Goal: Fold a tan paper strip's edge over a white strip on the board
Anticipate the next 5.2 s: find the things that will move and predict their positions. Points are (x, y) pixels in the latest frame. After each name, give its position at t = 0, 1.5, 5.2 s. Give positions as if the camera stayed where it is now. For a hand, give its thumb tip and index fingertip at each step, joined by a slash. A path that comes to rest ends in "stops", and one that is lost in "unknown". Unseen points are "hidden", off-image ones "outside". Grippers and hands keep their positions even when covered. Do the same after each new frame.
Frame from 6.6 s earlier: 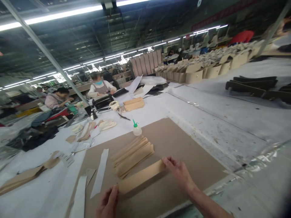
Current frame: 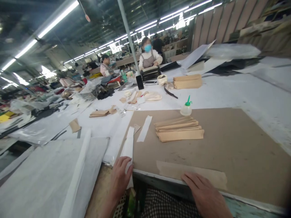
white strip: hidden (126, 157) (128, 149)
left hand: (131, 165)/(134, 161) (119, 151)/(122, 154) (128, 161)/(130, 144)
right hand: (198, 187)/(183, 178) (130, 154)/(129, 153) unknown

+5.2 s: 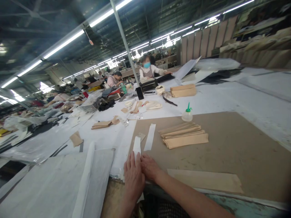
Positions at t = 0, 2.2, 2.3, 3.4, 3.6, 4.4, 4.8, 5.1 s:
white strip: (136, 159) outside outside (200, 184) (199, 184) (200, 184) (200, 184) (202, 182)

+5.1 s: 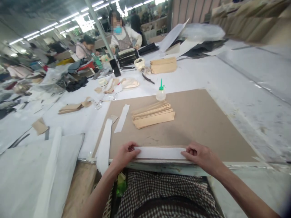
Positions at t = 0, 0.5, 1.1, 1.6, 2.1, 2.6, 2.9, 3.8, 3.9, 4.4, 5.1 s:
left hand: (140, 150)/(139, 149) (139, 152)/(138, 149) (139, 152)/(138, 148) (142, 161)/(150, 157) (138, 163)/(149, 157) (146, 165)/(152, 157) (153, 169)/(157, 161) (182, 166)/(183, 159) (185, 165)/(186, 158) stops
right hand: (184, 152)/(189, 155) (184, 152)/(190, 156) (185, 152)/(188, 150) (188, 155)/(179, 154) (187, 155)/(180, 155) (181, 168)/(172, 157) (162, 173)/(160, 159) (198, 166)/(193, 159) (197, 165)/(192, 156) (200, 164)/(192, 159) (199, 165)/(190, 158)

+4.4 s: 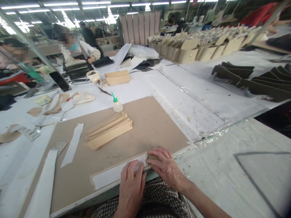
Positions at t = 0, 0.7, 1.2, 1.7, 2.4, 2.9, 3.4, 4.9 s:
left hand: (142, 173)/(143, 164) (142, 173)/(144, 164) (142, 173)/(144, 164) (141, 176)/(144, 165) (141, 178)/(143, 168) (141, 178)/(143, 169) (140, 178)/(143, 169) (137, 166)/(142, 159)
right hand: (153, 165)/(147, 162) (152, 166)/(145, 163) (150, 166)/(143, 162) (150, 166)/(143, 162) (148, 164)/(143, 164) (149, 164)/(145, 166) (152, 163)/(143, 163) (150, 162)/(141, 159)

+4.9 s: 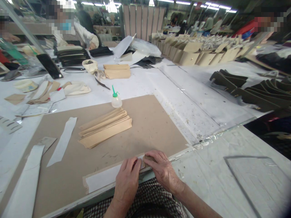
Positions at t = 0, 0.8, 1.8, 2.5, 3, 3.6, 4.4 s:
left hand: (137, 167)/(141, 160) (137, 166)/(142, 157) (137, 166)/(141, 160) (138, 166)/(141, 161) (130, 167)/(134, 163) (85, 179)/(83, 181) (74, 187)/(82, 171)
right hand: (151, 164)/(142, 160) (153, 156)/(144, 154) (153, 158)/(145, 157) (152, 159)/(144, 155) (151, 167)/(139, 157) (149, 156)/(143, 151) (104, 187)/(91, 190)

